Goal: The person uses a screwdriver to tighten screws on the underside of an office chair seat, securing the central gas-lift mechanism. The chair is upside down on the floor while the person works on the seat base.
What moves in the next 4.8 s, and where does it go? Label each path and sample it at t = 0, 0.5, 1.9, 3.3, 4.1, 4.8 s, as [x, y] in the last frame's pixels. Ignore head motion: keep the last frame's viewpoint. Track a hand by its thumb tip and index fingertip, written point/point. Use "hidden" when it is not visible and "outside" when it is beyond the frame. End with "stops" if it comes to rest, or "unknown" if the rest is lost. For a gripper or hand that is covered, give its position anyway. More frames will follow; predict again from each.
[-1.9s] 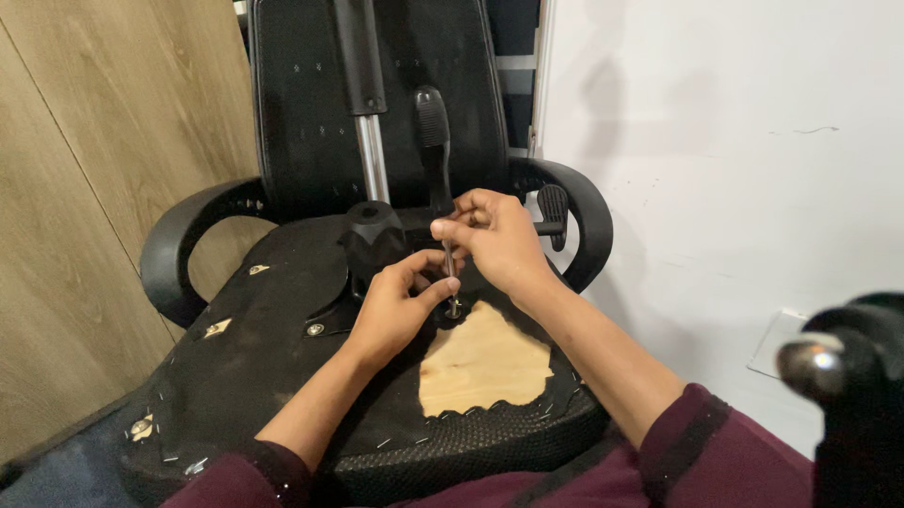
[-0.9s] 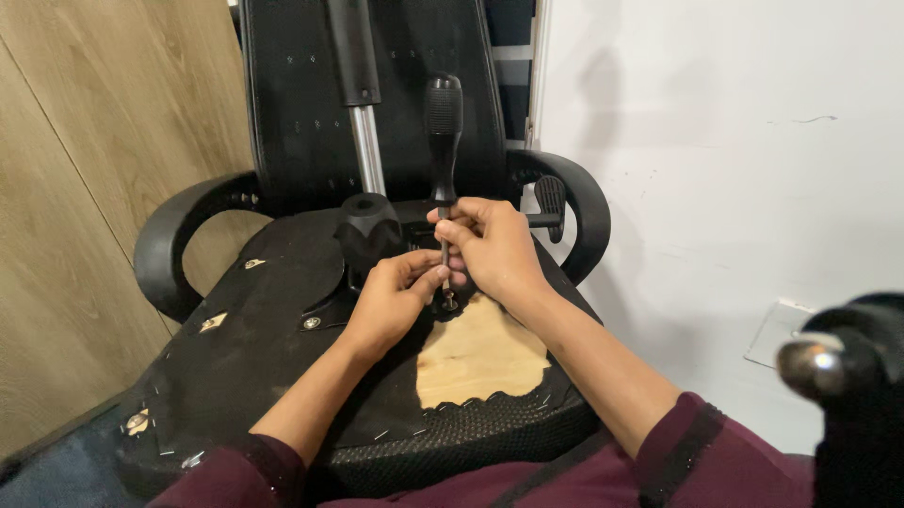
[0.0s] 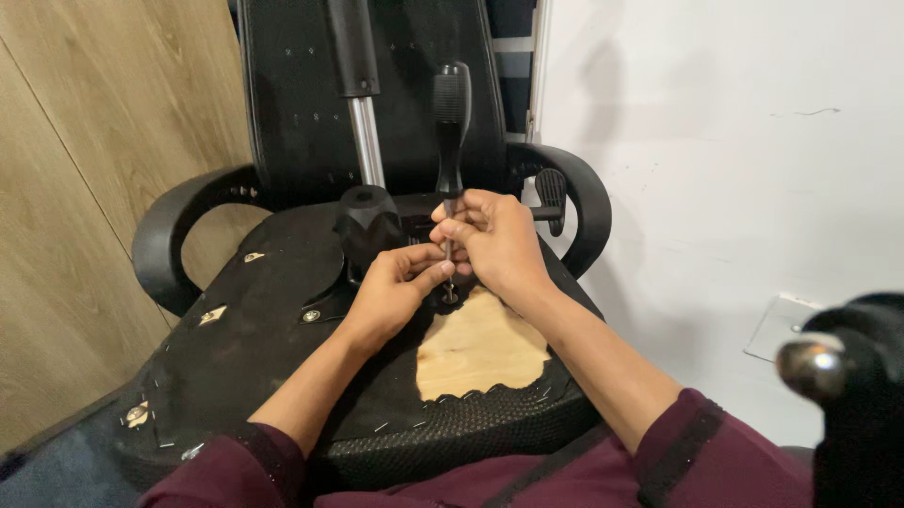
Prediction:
black-handled screwdriver: [449, 179] [439, 179] [435, 181] [446, 182] [440, 182] [432, 188]
right hand: [445, 222]/[440, 222] [436, 222]/[432, 211] [435, 223]/[429, 213] [440, 220]/[443, 198] [434, 222]/[436, 202] [435, 222]/[429, 219]

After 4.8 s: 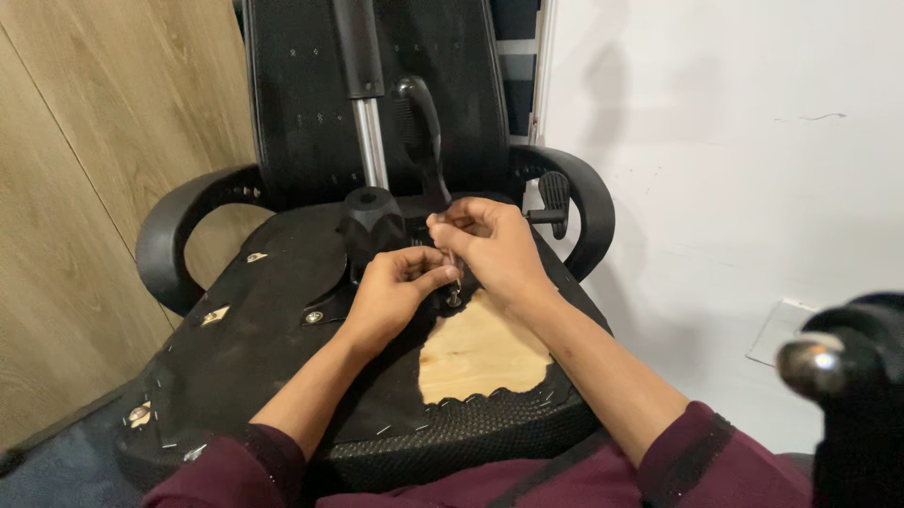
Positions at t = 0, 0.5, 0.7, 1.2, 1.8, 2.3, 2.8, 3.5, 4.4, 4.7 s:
black-handled screwdriver: [435, 189] [465, 179] [466, 182] [464, 181] [473, 175] [498, 168] [578, 197] [581, 197] [552, 192] [547, 190]
metal screw: [453, 299] [452, 296] [452, 297] [453, 296] [455, 287] [456, 303] [453, 329] hidden hidden hidden
left hand: [454, 272]/[457, 268] [451, 265]/[458, 258] [452, 263]/[457, 256] [452, 267]/[458, 254] [438, 280]/[456, 255] [460, 295]/[463, 283] [461, 305]/[467, 306] [505, 301]/[514, 286] [534, 278]/[537, 262] [547, 270]/[547, 267]
right hand: [437, 223]/[432, 221] [449, 215]/[446, 214] [449, 217]/[448, 217] [446, 218]/[450, 219] [451, 209]/[455, 214] [474, 202]/[472, 200] [551, 214]/[543, 226] [558, 219]/[552, 224] [547, 223]/[551, 202] [539, 204]/[549, 199]

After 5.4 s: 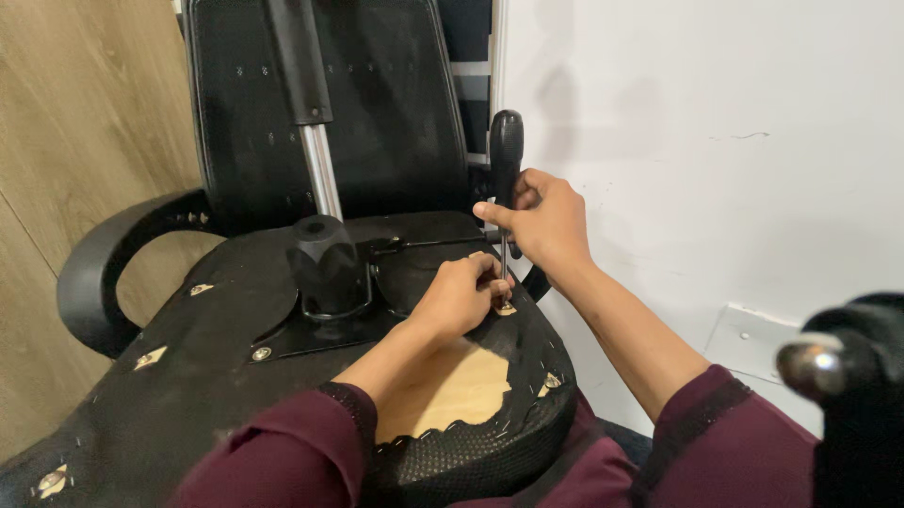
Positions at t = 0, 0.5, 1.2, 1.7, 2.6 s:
black-handled screwdriver: [504, 205] [504, 202] [504, 203] [507, 202] [471, 216]
right hand: [478, 213]/[505, 210] [480, 215]/[511, 209] [482, 218]/[510, 207] [487, 218]/[501, 207] [465, 233]/[462, 218]

